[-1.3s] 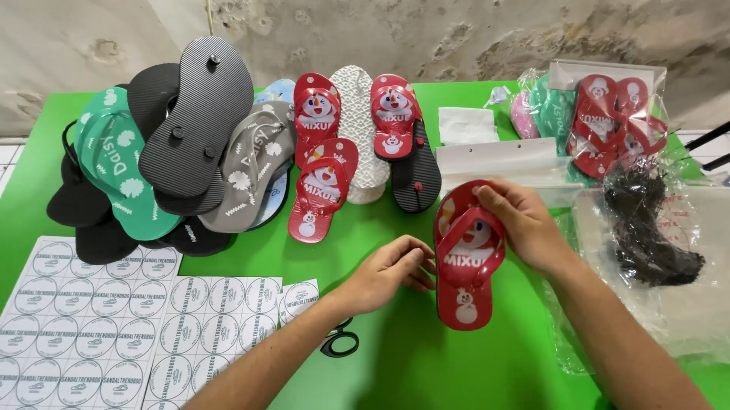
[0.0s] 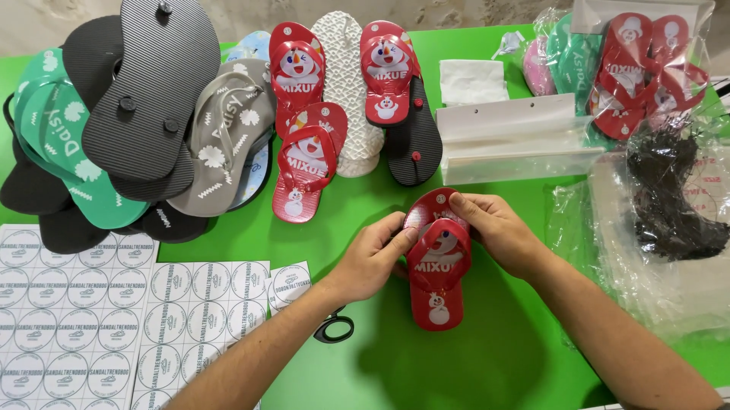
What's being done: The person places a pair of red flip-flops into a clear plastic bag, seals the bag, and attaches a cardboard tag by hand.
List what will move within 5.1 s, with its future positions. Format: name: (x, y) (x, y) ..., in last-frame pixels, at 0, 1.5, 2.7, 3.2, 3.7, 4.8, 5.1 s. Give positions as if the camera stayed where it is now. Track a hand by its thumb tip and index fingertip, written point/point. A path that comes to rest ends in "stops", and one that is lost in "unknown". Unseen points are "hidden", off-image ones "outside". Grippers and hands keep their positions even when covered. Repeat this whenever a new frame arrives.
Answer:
red Mixue flip-flop: (438, 260) (425, 258) (425, 258) (424, 259) (403, 243) (391, 269) (392, 268)
red Mixue flip-flop: (387, 73) (387, 73) (379, 74) (403, 94) (482, 220) (460, 257) (458, 256)
left hand: (414, 230)/(422, 242) (409, 230)/(413, 225) (407, 225)/(413, 226) (405, 226)/(411, 227) (378, 218)/(393, 209) (402, 258)/(405, 210) (406, 270)/(407, 211)
right hand: (455, 195)/(431, 217) (448, 196)/(434, 185) (397, 54)/(412, 65) (434, 77)/(445, 90) (509, 220)/(513, 209) (454, 256)/(458, 202) (447, 267)/(444, 205)

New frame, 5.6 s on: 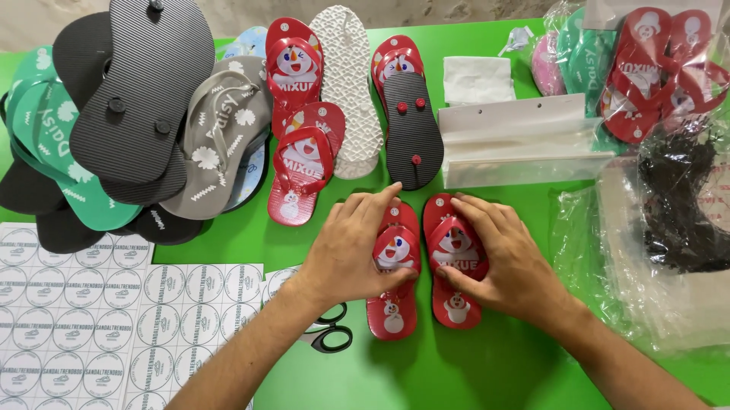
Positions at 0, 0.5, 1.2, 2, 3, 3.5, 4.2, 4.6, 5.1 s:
red Mixue flip-flop: (392, 270) (391, 272) (388, 292) (388, 286) (372, 285) (371, 282) (374, 291) (402, 292) (400, 290)
red Mixue flip-flop: (454, 261) (454, 263) (447, 290) (458, 291) (487, 296) (488, 303) (466, 292) stops
left hand: (402, 274)/(399, 185) (412, 278)/(401, 191) (393, 234)/(396, 211) (389, 227)/(387, 207) (353, 203)/(385, 204) (350, 233)/(380, 203) (381, 230)/(391, 209) (403, 259)/(401, 213) (409, 261)/(418, 228)
right hand: (441, 272)/(447, 200) (448, 274)/(458, 199) (456, 245)/(451, 218) (469, 243)/(455, 228) (510, 235)/(481, 237) (514, 240)/(473, 233) (487, 232)/(465, 216) (481, 249)/(469, 222) (461, 255)/(451, 233)

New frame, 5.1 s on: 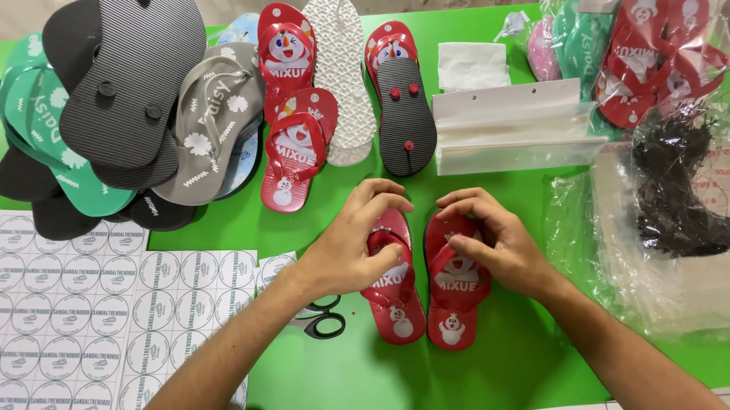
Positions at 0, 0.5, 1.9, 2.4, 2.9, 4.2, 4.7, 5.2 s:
left hand: (400, 247)/(409, 214) (385, 245)/(407, 224) (408, 341)/(401, 284) (429, 337)/(421, 282) (393, 335)/(405, 288) (408, 338)/(418, 297) (411, 342)/(418, 298) (411, 346)/(417, 298)
right hand: (452, 242)/(443, 220) (449, 242)/(438, 219) (435, 345)/(451, 269) (426, 340)/(434, 276) (449, 328)/(442, 278) (436, 349)/(435, 306) (539, 269)/(519, 235) (501, 160)/(509, 148)

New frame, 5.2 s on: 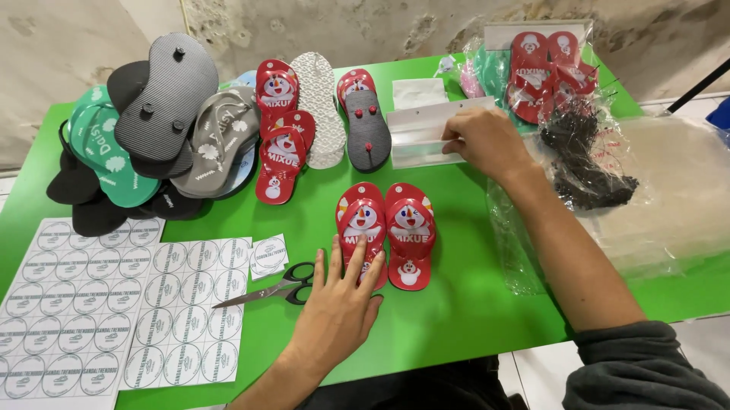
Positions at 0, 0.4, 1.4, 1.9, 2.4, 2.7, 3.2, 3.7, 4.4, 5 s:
clear plastic bag with white header: (436, 126) (432, 126) (436, 121) (436, 115) (454, 81) (430, 105) (357, 144) (363, 136) (351, 142) (355, 155)
left hand: (383, 299)/(382, 253) (374, 278)/(373, 245) (365, 261)/(363, 259) (360, 261)/(363, 257) (355, 258)/(365, 248) (360, 247)/(361, 217) (345, 222)/(340, 202) (308, 197)/(304, 192) (256, 191)/(263, 197) (242, 177)/(250, 184)
right hand: (444, 151)/(448, 141) (451, 125)/(447, 129) (442, 115)/(449, 101) (455, 106)/(457, 103) (494, 79)/(508, 78) (489, 80)/(518, 68) (408, 130)/(411, 112) (422, 115)/(427, 94) (429, 133)/(422, 104) (431, 135)/(423, 109)

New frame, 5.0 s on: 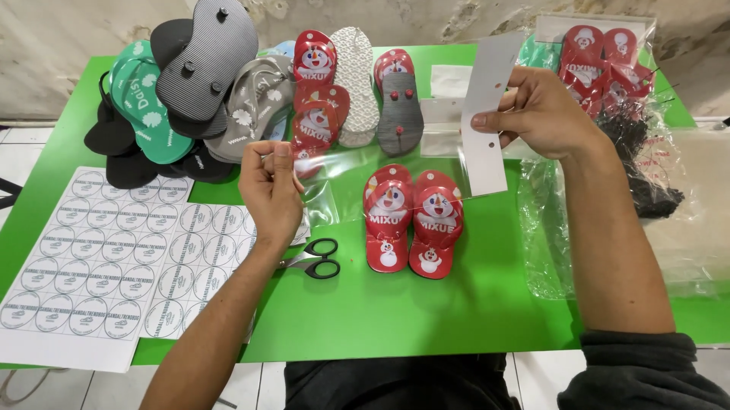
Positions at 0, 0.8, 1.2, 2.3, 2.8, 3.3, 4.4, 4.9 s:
clear plastic bag with white header: (394, 137) (411, 150) (409, 139) (389, 135) (386, 136) (360, 154) (360, 145) (376, 147)
left hand: (282, 146)/(287, 154) (307, 148)/(310, 143) (338, 173)/(345, 165) (299, 150)/(310, 161) (346, 183)/(334, 162) (391, 213)/(351, 158) (359, 191)/(348, 156) (350, 204)/(350, 166)
right hand: (476, 124)/(470, 96) (492, 137)/(477, 104) (489, 130)/(480, 102) (484, 130)/(479, 119) (432, 136)/(431, 122) (372, 170)/(367, 159) (364, 176)/(359, 158) (379, 186)/(375, 158)

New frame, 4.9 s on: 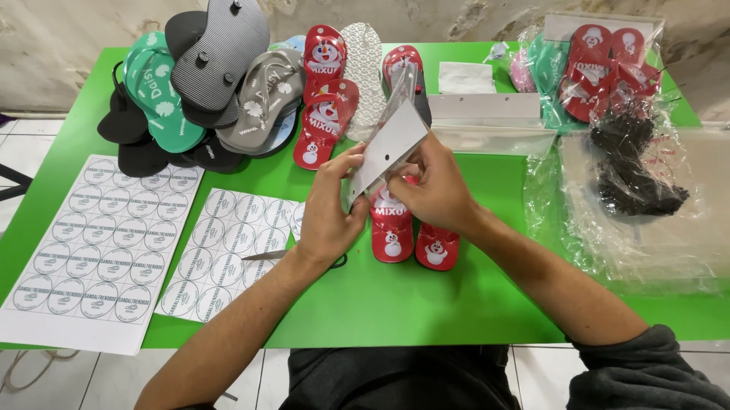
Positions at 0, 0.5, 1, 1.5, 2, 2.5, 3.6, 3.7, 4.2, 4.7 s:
clear plastic bag with white header: (386, 137) (400, 143) (385, 145) (399, 148) (392, 142) (412, 89) (410, 111) stops
plastic bag of black ties: (633, 165) (633, 165) (633, 165) (633, 165) (633, 165) (633, 165) (633, 165) (641, 160) (644, 152) (652, 135)
left hand: (358, 194)/(359, 156) (393, 214)/(410, 203) (409, 218)/(408, 219) (389, 205)/(408, 166) (358, 192)/(406, 163) (383, 203)/(396, 168) (402, 229)/(409, 202) stops
right hand: (387, 176)/(384, 149) (416, 140)/(408, 109) (416, 151)/(394, 113) (405, 176)/(389, 126) (415, 140)/(402, 130) (450, 103)/(465, 86) (662, 64)/(686, 59) (645, 72)/(659, 79) (676, 42)/(679, 55) (709, 25)/(705, 35)

